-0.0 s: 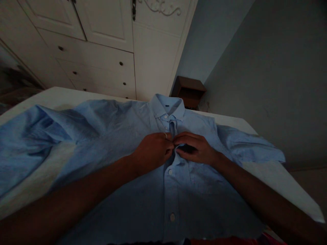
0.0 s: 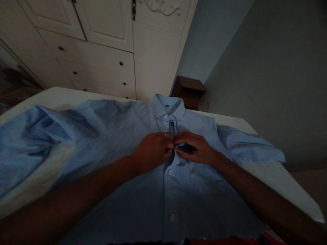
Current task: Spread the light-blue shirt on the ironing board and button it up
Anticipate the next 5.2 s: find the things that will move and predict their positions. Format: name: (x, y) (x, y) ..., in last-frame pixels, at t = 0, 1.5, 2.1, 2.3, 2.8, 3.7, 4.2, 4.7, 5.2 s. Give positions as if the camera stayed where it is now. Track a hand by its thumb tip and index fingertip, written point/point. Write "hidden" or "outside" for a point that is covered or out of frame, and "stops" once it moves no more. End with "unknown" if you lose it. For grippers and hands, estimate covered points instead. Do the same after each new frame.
left hand: (171, 149)/(171, 154) (171, 143)/(170, 149) (175, 146)/(175, 150) (179, 149)/(176, 151) (176, 148)/(175, 150) (176, 149)/(175, 150) (176, 150)/(176, 150) (174, 148)/(173, 149) (172, 145)/(170, 147)
right hand: (177, 151)/(174, 145) (180, 148)/(179, 145) (181, 150)/(180, 139) (182, 150)/(179, 146) (185, 149)/(181, 150) (184, 149)/(181, 148) (185, 148)/(181, 151) (182, 146)/(181, 147) (178, 150)/(176, 146)

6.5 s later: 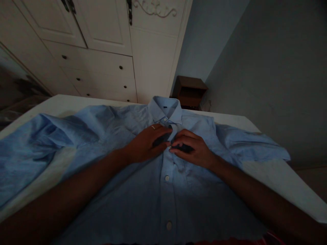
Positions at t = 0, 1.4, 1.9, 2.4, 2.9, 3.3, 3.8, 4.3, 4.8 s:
light-blue button-up shirt: (166, 178) (165, 171) (166, 171) (166, 173) (167, 174) (168, 171) (167, 174) stops
left hand: (169, 144)/(172, 135) (110, 131)/(102, 132) (109, 128)/(104, 125) (159, 128)/(163, 126) (161, 120)/(167, 114) (164, 108)/(162, 108) (156, 111)/(162, 106) (158, 119)/(155, 115) (155, 114)/(154, 117)
right hand: (172, 152)/(172, 147) (222, 151)/(224, 155) (225, 150)/(225, 150) (184, 127)/(169, 124) (177, 120)/(168, 113) (174, 111)/(173, 111) (173, 124)/(160, 119) (173, 127)/(172, 126) (175, 127)/(173, 126)

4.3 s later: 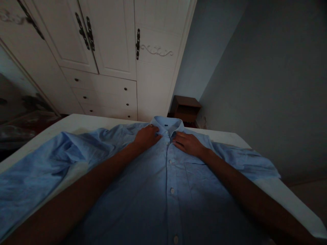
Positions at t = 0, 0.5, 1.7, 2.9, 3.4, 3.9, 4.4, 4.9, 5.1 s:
left hand: (161, 136)/(158, 132) (158, 132)/(157, 134) (161, 134)/(160, 136) (168, 147)/(165, 145) (168, 144)/(167, 143) (169, 145)/(171, 143) stops
right hand: (174, 143)/(173, 143) (176, 143)/(174, 143) (177, 139)/(173, 131) (175, 145)/(173, 146) (175, 144)/(172, 144) (177, 144)/(174, 145) (177, 144)/(175, 145) (177, 144)/(174, 145) (177, 144)/(172, 141)

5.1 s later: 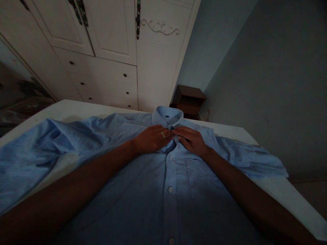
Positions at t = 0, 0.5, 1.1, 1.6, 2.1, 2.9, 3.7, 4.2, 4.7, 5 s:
left hand: (171, 139)/(172, 138) (172, 138)/(169, 135) (170, 139)/(172, 140) (171, 142)/(172, 142) (170, 142)/(171, 143) (171, 142)/(169, 146) (170, 136)/(161, 144) (171, 136)/(168, 143) (170, 134)/(171, 138) (169, 134)/(171, 138)
right hand: (178, 138)/(172, 134) (177, 139)/(172, 138) (176, 141)/(173, 139) (177, 144)/(173, 140) (176, 144)/(176, 139) (175, 143)/(171, 141) (174, 141)/(173, 138) (172, 142)/(171, 135) (172, 138)/(171, 134) (172, 137)/(170, 134)

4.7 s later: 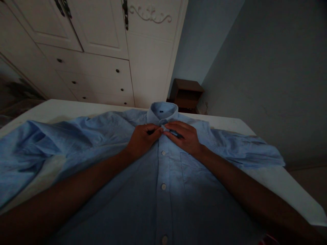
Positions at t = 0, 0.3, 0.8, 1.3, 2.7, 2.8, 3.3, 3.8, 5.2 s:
right hand: (165, 134)/(164, 130) (164, 133)/(163, 130) (166, 133)/(164, 131) (165, 135)/(165, 133) (164, 131)/(167, 138) stops

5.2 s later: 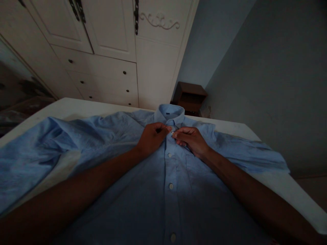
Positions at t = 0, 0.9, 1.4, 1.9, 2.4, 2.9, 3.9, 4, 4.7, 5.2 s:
light-blue button-up shirt: (170, 186) (170, 186) (170, 186) (170, 184) (169, 176) (169, 171) (168, 178) (167, 178) (169, 180) (168, 182)
left hand: (172, 129)/(169, 136) (168, 134)/(169, 139) (169, 135)/(169, 139) (163, 126)/(164, 129) (118, 118)/(115, 116) (110, 111)/(105, 112) (164, 111)/(162, 111) (163, 110)/(163, 109) (166, 120)/(166, 117) (165, 112)/(165, 111)
right hand: (172, 136)/(174, 137) (171, 139)/(171, 137) (173, 140)/(171, 139) (180, 132)/(178, 126) (209, 133)/(208, 129) (217, 129)/(215, 128) (171, 121)/(170, 120) (172, 117)/(171, 116) (174, 119)/(170, 112) (174, 116)/(175, 112)

